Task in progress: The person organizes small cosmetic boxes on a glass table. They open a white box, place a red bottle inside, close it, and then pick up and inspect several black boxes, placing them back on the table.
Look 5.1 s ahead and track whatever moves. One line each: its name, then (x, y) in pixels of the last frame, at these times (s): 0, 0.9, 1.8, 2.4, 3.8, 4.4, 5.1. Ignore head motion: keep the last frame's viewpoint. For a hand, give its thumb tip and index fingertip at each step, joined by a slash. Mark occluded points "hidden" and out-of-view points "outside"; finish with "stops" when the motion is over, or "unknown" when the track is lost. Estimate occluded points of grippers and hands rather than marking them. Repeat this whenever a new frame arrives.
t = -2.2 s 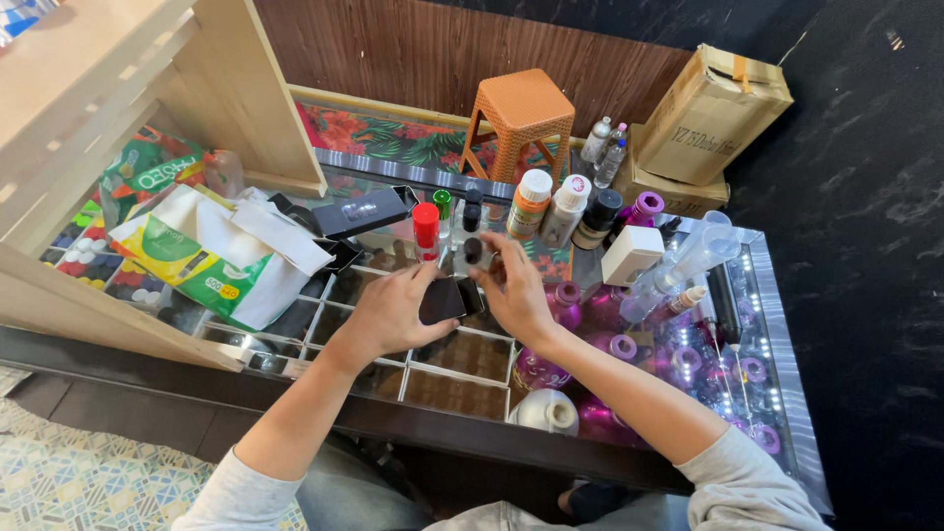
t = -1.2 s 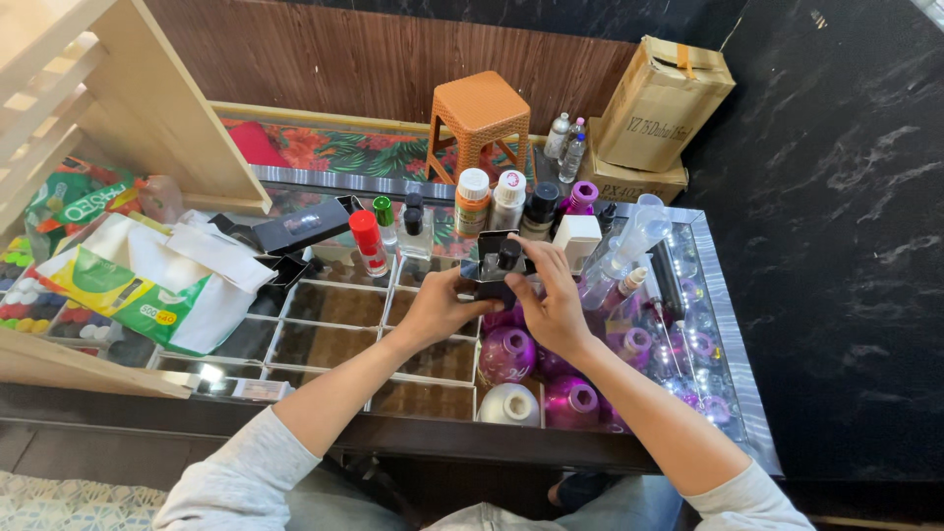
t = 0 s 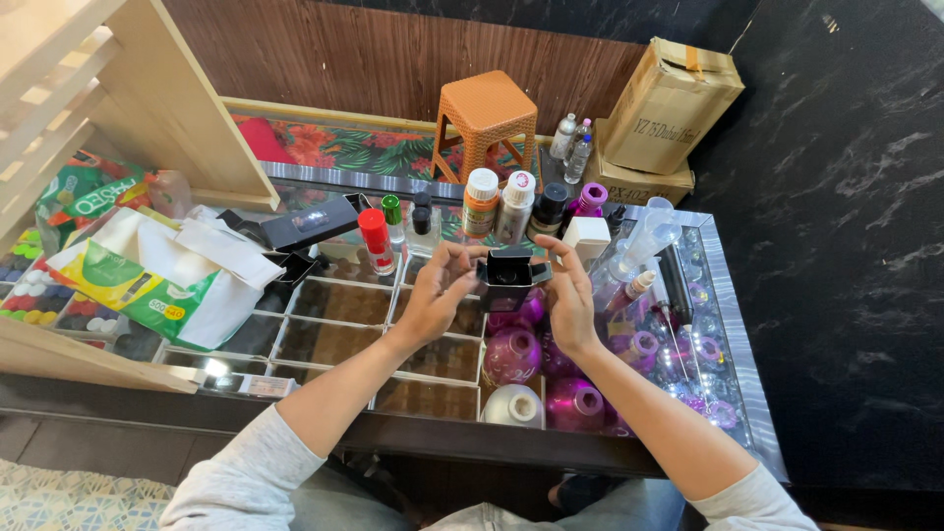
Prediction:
black perfume box: (507, 280) (504, 287) (513, 272) (537, 245) (546, 244) stops
black perfume box: (311, 224) (311, 224) (311, 224) (311, 224) (311, 224) (325, 232) (444, 294)
left hand: (476, 275)/(468, 271) (493, 282)/(491, 270) (503, 294)/(500, 252) (512, 310)/(515, 288) (313, 281)/(303, 292) (289, 304)/(295, 308) (440, 333)/(402, 296)
right hand: (550, 276)/(541, 241) (523, 278)/(518, 270) (510, 277)/(518, 243) (536, 261)/(537, 222) (338, 300)/(325, 276) (314, 261)/(286, 234) (486, 295)/(480, 278)

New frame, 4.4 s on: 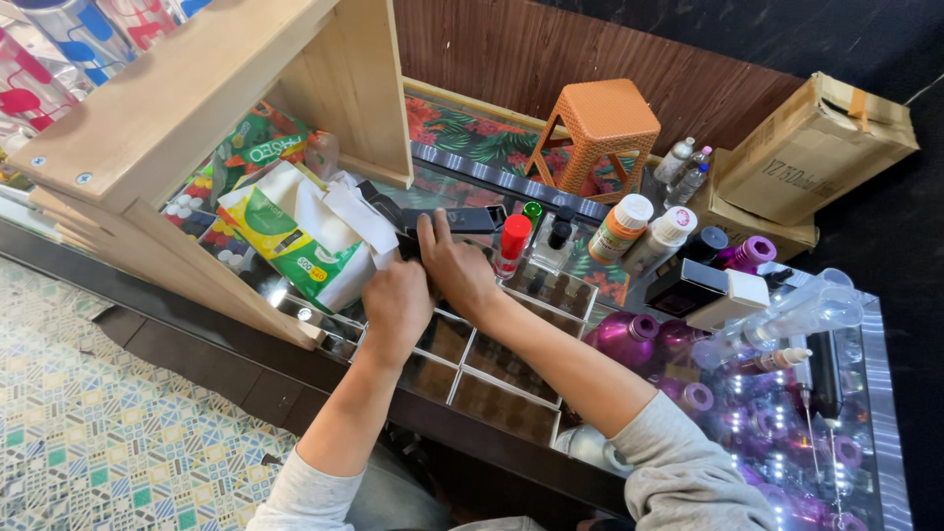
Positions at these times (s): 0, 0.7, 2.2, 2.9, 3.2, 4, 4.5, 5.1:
black perfume box: (460, 221) (581, 320) (638, 328) (638, 329) (640, 330) (641, 321) (642, 324) (650, 310)
left hand: (412, 285)/(415, 290) (569, 359)/(538, 310) (668, 349)/(648, 297) (658, 351)/(654, 295) (667, 350)/(663, 301) (639, 347)/(667, 294) (637, 342)/(670, 299) (656, 344)/(667, 277)
right hand: (442, 248)/(425, 216) (622, 331)/(619, 310) (678, 349)/(665, 326) (694, 337)/(672, 310) (680, 334)/(684, 310) (673, 337)/(683, 310) (674, 340)/(684, 323) (653, 362)/(694, 314)

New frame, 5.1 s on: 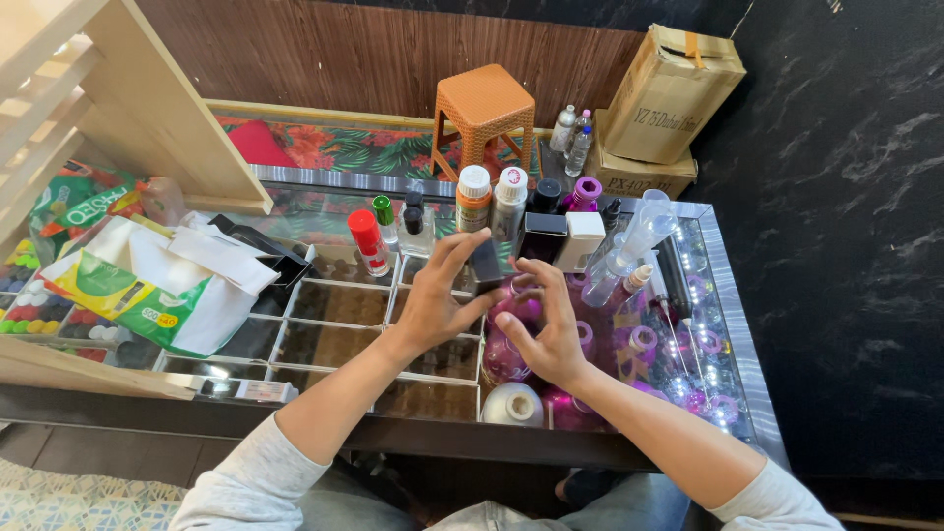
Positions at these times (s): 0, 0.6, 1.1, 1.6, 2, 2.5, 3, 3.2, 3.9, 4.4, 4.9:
black perfume box: (484, 265) (484, 288) (476, 288) (441, 310) (405, 306) (417, 303) (473, 292) (483, 286) (493, 286) (500, 286) (505, 289)
clear perfume bottle with black cap: (416, 233) (416, 233) (416, 233) (416, 233) (416, 233) (443, 262) (511, 260) (523, 260) (505, 282) (501, 284) hidden
left hand: (502, 295)/(487, 232) (474, 319)/(479, 267) (468, 318)/(475, 265) (446, 341)/(445, 286) (403, 331)/(389, 285) (414, 332)/(390, 272) (490, 323)/(465, 260) (490, 308)/(479, 262) (503, 322)/(493, 297) (504, 319)/(489, 297) (491, 312)/(488, 288)
right hand: (499, 312)/(522, 259) (498, 313)/(519, 280) (498, 318)/(513, 265) (461, 336)/(474, 277) (415, 253)/(421, 221) (450, 260)/(456, 249) (518, 270)/(530, 248) (526, 268)/(541, 244) (507, 298)/(513, 273) (563, 278)/(543, 251) (531, 279)/(531, 253)

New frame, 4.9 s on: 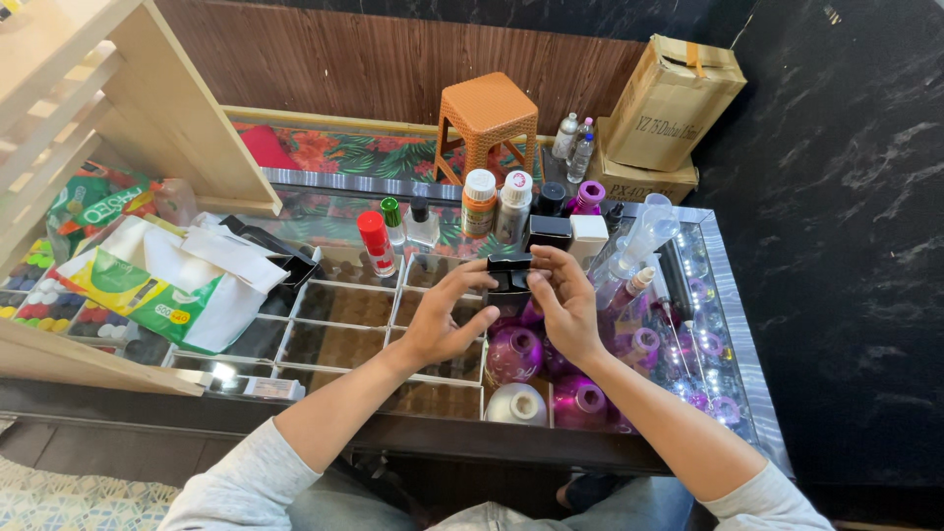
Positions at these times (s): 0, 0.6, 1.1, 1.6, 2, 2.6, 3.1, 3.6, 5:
black perfume box: (507, 288) (503, 291) (504, 290) (496, 264) (503, 239) stops
black perfume box: (279, 252) (279, 252) (279, 252) (279, 252) (279, 252) (279, 252) (279, 252) (323, 283) (491, 317)
flattened white box: (236, 255) (236, 255) (236, 255) (236, 255) (236, 255) (236, 255) (236, 255) (259, 263) (307, 244)
left hand: (496, 308)/(492, 284) (494, 289)/(488, 271) (493, 292)/(494, 287) (483, 283)/(466, 253) (495, 302)/(485, 255) (431, 315)/(421, 302) (311, 322)/(297, 314) (308, 316)/(297, 308) (492, 345)/(492, 293)
right hand: (534, 277)/(534, 252) (521, 282)/(514, 276) (520, 295)/(513, 288) (501, 275)/(496, 246) (500, 241)/(500, 213) (436, 279)/(435, 259) (314, 299)/(296, 283) (332, 315)/(329, 307) (506, 339)/(533, 320)

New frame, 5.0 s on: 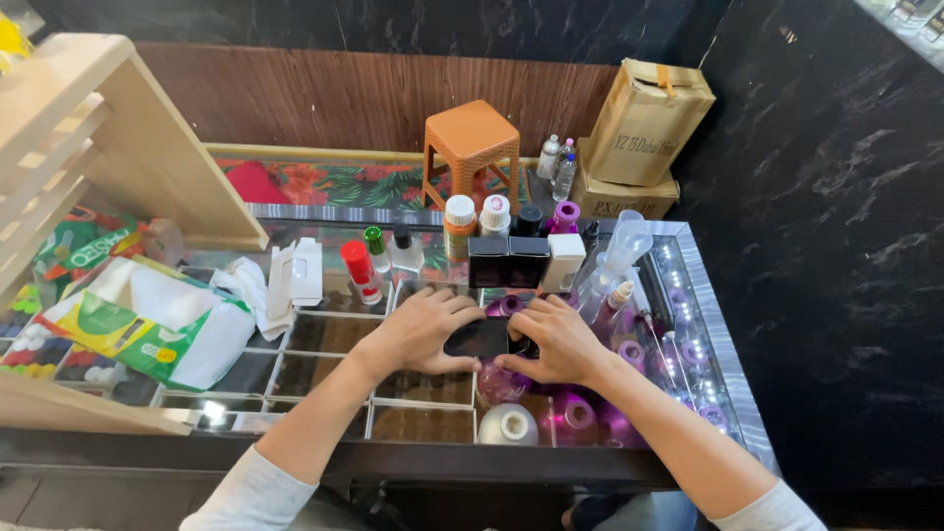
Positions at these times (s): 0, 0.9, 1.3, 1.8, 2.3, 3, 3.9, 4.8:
black perfume box: (481, 339) (480, 302) (484, 312) (472, 298) (483, 310) (485, 315) (479, 313) (485, 324)
left hand: (481, 367)/(479, 315) (471, 325)/(445, 240) (481, 310)/(475, 312) (484, 322)/(464, 262) (492, 331)/(494, 279) (490, 332)/(491, 281) (476, 338)/(473, 288) (490, 356)/(493, 286)
right hand: (495, 360)/(520, 340) (503, 337)/(520, 291) (489, 342)/(496, 311) (488, 344)/(486, 306) (507, 315)/(498, 307) (501, 315)/(505, 301) (494, 335)/(506, 303) (491, 348)/(510, 292)

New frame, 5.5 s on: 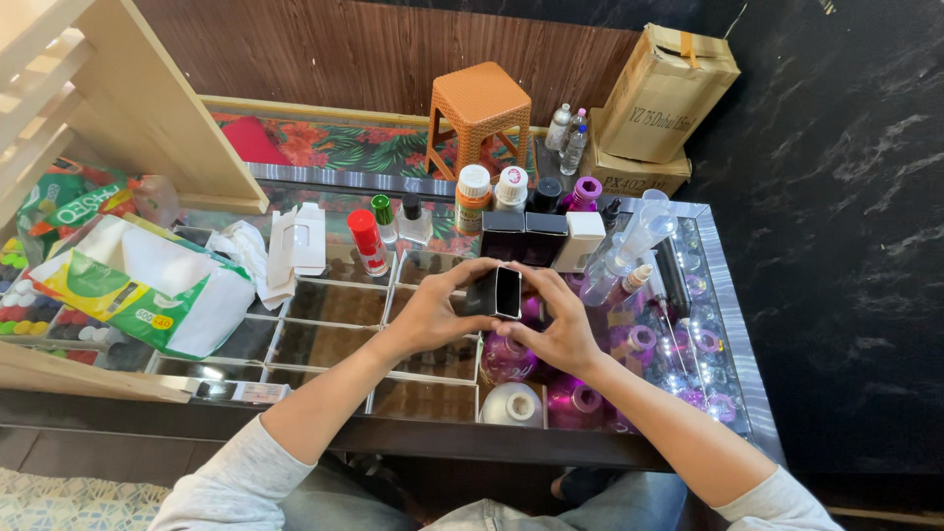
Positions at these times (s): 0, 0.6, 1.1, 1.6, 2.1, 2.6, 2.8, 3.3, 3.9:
black perfume box: (496, 294) (516, 286) (517, 287) (520, 284) (518, 280) (514, 280) (516, 286) (516, 292) (516, 279)
clear perfume bottle with black cap: (415, 220) (415, 220) (416, 221) (452, 256) (455, 259) (481, 251) (496, 257) (511, 270) (511, 276)
left hand: (504, 328)/(503, 258) (478, 275)/(475, 242) (411, 252)/(433, 197) (468, 253)/(455, 226) (454, 289)/(466, 233) (494, 276)/(465, 220) (513, 283)/(491, 223) (521, 295)/(521, 237) (509, 320)/(500, 238)
right hand: (494, 329)/(513, 262) (512, 307)/(533, 256) (504, 309)/(522, 256) (506, 305)/(526, 253) (506, 302)/(525, 250) (499, 304)/(518, 250) (499, 305)/(517, 253) (505, 304)/(515, 254) (524, 310)/(541, 242)

